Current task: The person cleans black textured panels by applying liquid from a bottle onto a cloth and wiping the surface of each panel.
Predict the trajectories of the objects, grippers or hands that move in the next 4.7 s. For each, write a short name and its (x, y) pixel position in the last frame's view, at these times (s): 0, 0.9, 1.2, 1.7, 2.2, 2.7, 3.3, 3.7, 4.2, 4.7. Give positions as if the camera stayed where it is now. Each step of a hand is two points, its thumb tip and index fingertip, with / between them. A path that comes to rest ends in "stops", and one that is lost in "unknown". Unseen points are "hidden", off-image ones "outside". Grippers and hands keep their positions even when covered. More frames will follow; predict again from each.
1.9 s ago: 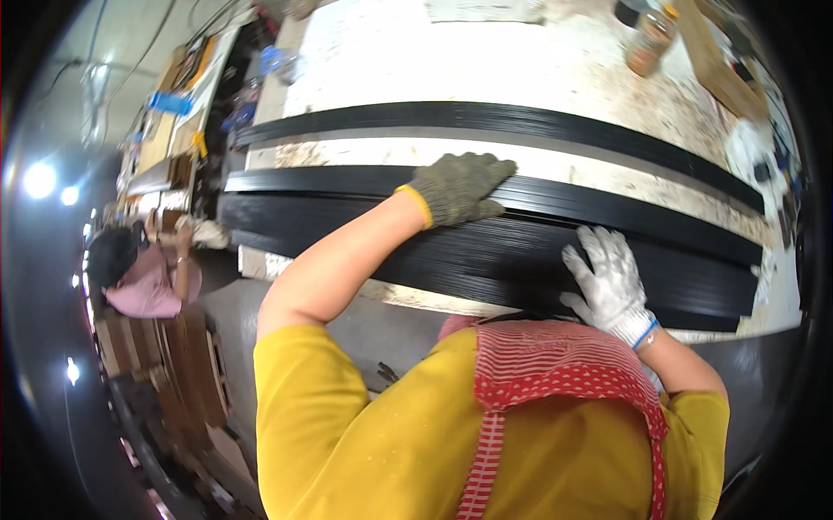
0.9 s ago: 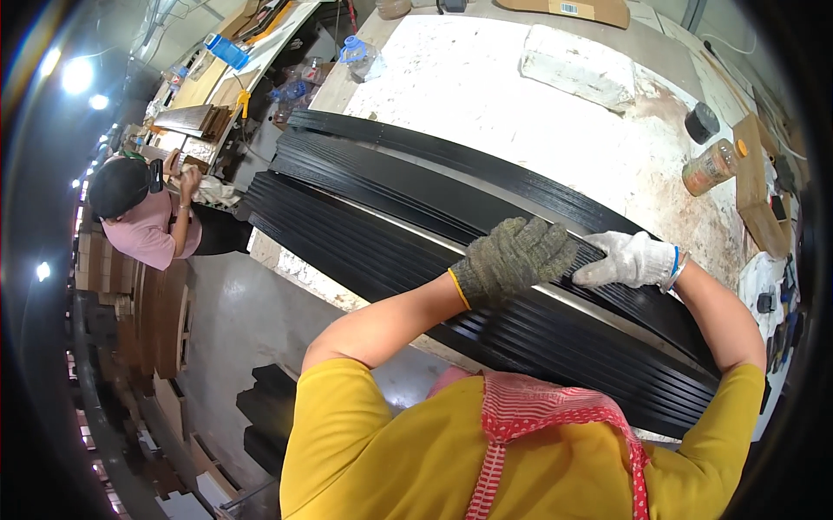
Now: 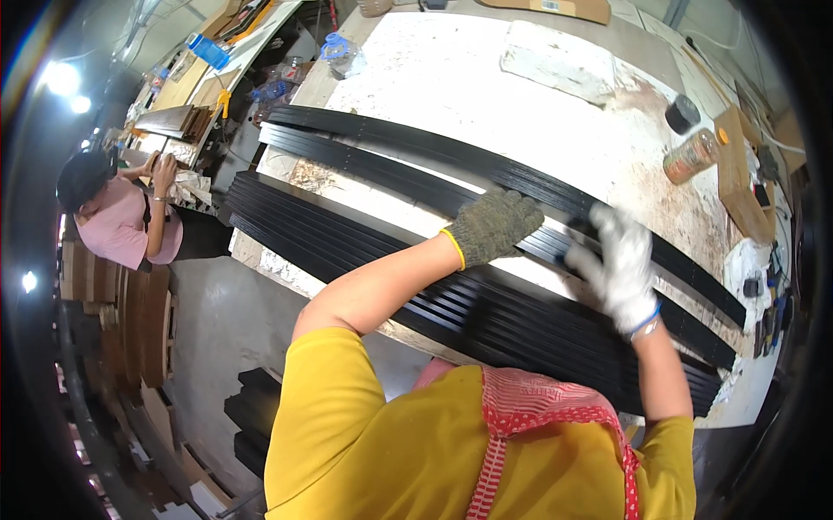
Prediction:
bundle of black strips: (521, 227) (562, 222) stops
bundle of black strips: (488, 289) (551, 322) (572, 322) (564, 319) (570, 322) (591, 331) (586, 326) (602, 352) (553, 330) (539, 298)
bundle of black strips: (475, 321) (527, 342) (550, 344) (542, 338) (549, 342) (573, 353) (562, 345) (582, 366) (535, 348) (460, 318)
bundle of black strips: (465, 346) (465, 346) (465, 346) (498, 335) (513, 348) (524, 353) (527, 351) (552, 369) (519, 360) (459, 336)
left hand: (521, 251)/(537, 220) (478, 321)/(515, 257) (470, 331)/(509, 267) (487, 323)/(519, 267) (469, 351)/(516, 293) (459, 339)/(498, 292) (515, 319)/(533, 273) (524, 333)/(534, 298) (489, 317)/(492, 280) (499, 298)/(493, 262)
right hand: (581, 246)/(605, 207) (609, 288)/(633, 259) (644, 425)/(637, 419) (589, 407)/(575, 404) (653, 417)/(656, 415) (693, 418)/(687, 416) (686, 418)/(677, 404) (655, 427)/(645, 418) (604, 358)/(636, 324) (576, 353)/(599, 320)

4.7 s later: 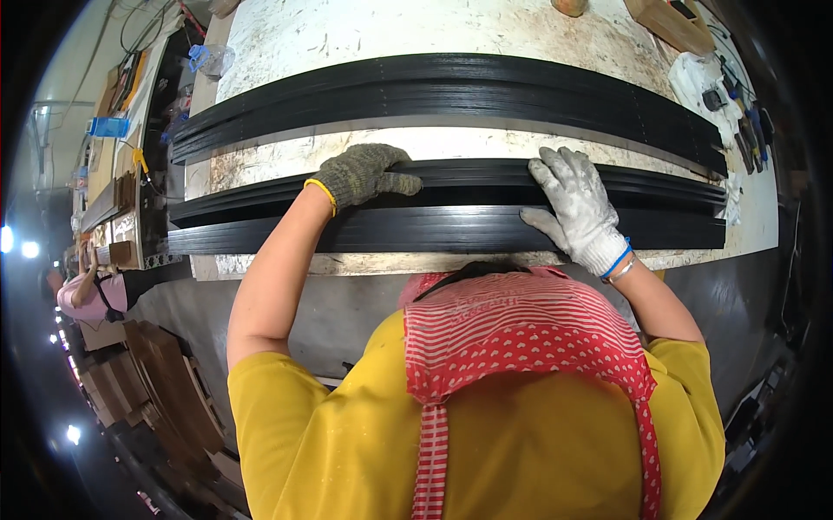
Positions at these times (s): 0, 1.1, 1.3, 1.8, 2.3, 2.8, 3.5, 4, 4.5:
bundle of black strips: (462, 174) (396, 157) (400, 153) (441, 126) stops
bundle of black strips: (458, 224) (458, 224) (458, 224) (410, 232) (427, 220) (413, 208) (395, 191) (395, 157) (453, 157)
bundle of black strips: (458, 244) (458, 244) (458, 244) (458, 244) (458, 244) (458, 244) (458, 244) (458, 244) (399, 251)
left hand: (419, 192)/(405, 163) (393, 178)/(383, 137) (396, 172)/(391, 135) (362, 229)/(355, 194) (348, 242)/(346, 207) (366, 232)/(368, 197) (342, 195)/(351, 163) (365, 174)/(362, 142) (360, 254)/(363, 234)
right hand: (532, 214)/(537, 167) (436, 180)/(443, 142) (444, 168)/(438, 129) (487, 211)/(477, 166) (491, 244)/(487, 170) (488, 223)/(491, 186) (440, 209)/(452, 162) (461, 179)/(447, 147) (465, 226)/(465, 212)

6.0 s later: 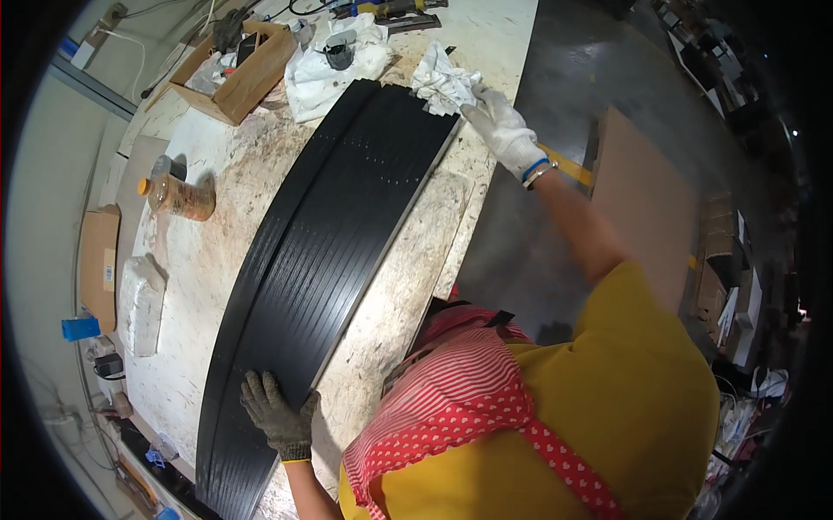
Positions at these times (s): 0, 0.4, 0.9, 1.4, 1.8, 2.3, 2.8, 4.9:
white wiping cloth: (444, 81) (444, 81) (444, 81) (444, 81) (444, 81) (444, 81) (444, 81) (296, 172)
bundle of black strips: (351, 290) (353, 289) (355, 291) (356, 295) (358, 309) stops
left hand: (315, 395)/(263, 375) (308, 398)/(260, 377) (311, 400)/(262, 379) (313, 400)/(264, 381) (314, 401)/(264, 382) (314, 401)/(265, 382) (316, 401)/(267, 383) (230, 323)/(229, 333)
right hand: (455, 111)/(463, 97) (448, 116)/(441, 109) (438, 108)/(427, 108) (432, 103)/(424, 106) (426, 113)/(410, 100) (408, 79)/(409, 97) (409, 87)/(386, 82) (306, 200)/(310, 187)

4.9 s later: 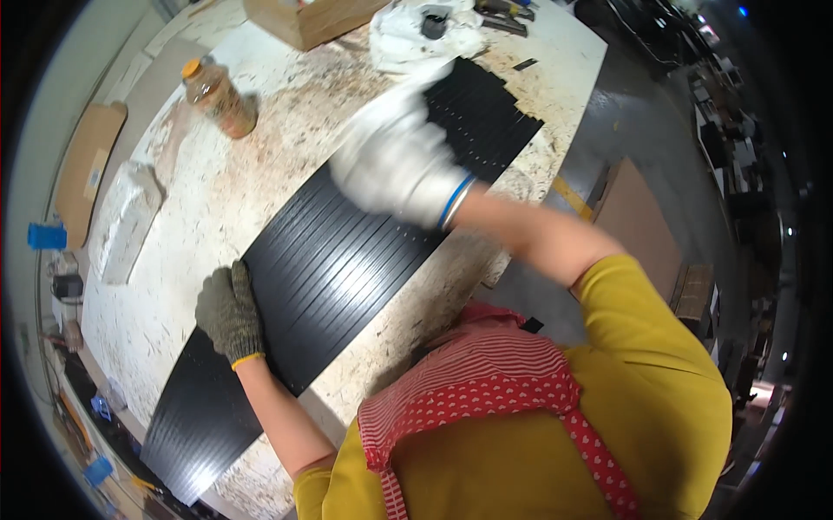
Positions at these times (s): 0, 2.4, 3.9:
plastic bottle with orange cap: (220, 100) (220, 100) (338, 184)
white wiping cloth: (384, 114) (329, 251) (413, 180)
left hand: (238, 263)/(229, 275) (289, 258)/(303, 230) (304, 213)/(297, 152)
right hand: (383, 147)/(392, 135) (349, 267)/(337, 227) (424, 192)/(413, 156)

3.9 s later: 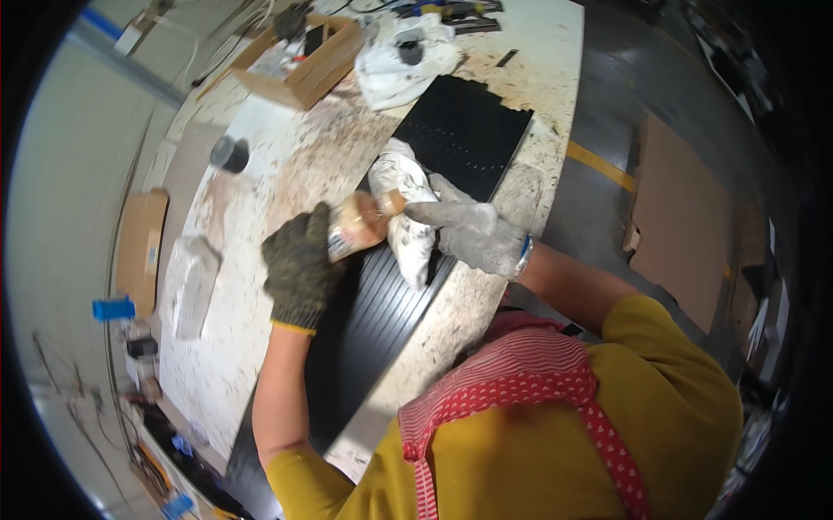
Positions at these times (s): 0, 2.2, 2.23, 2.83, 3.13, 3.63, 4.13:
plastic bottle with orange cap: (351, 226) (243, 194) stops
white wiping cloth: (405, 208) (414, 90) (395, 118) (437, 62) (421, 85) (471, 71) (430, 145)
left hand: (335, 255)/(315, 208) (322, 255)/(316, 256) (322, 256)/(316, 259) (323, 255)/(317, 258) (320, 256)/(315, 258) (319, 254)/(313, 255) (314, 257)/(307, 259)
right hand: (421, 215)/(411, 185) (417, 122)/(410, 110) (409, 140)/(401, 123) (426, 105)/(435, 107) (406, 108)/(413, 111) (460, 104)/(468, 107) (442, 157)/(433, 142)

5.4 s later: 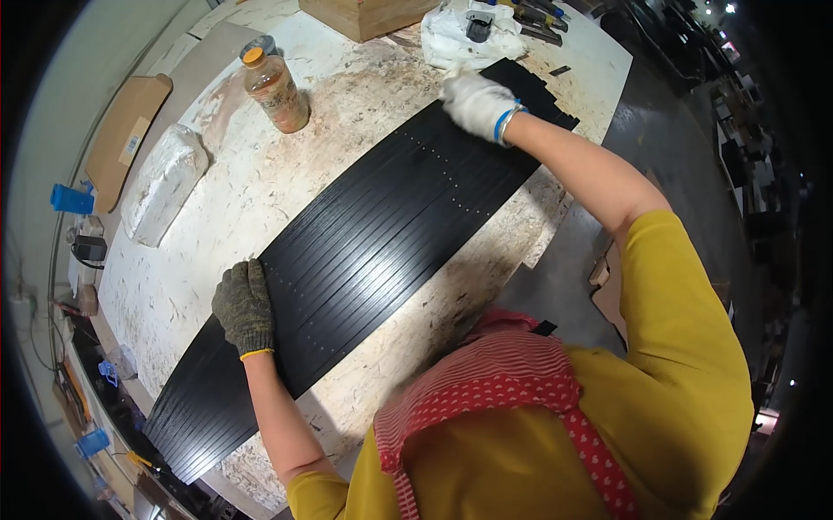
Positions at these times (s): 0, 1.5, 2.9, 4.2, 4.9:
white wiping cloth: (452, 88) (452, 158) (370, 164) (439, 118) (376, 128)
bundle of black strips: (325, 211) (325, 211) (325, 211) (325, 211) (298, 224)
bundle of black strips: (344, 231) (344, 231) (344, 231) (344, 231) (315, 244)
left hand: (252, 270)/(246, 276) (233, 287)/(223, 280) (193, 353)/(184, 346) (197, 348)/(186, 342) (194, 347)/(185, 339)
right hand: (437, 111)/(438, 111) (471, 170)/(471, 166) (373, 211)/(377, 201) (420, 142)/(427, 136) (370, 161)/(379, 157)

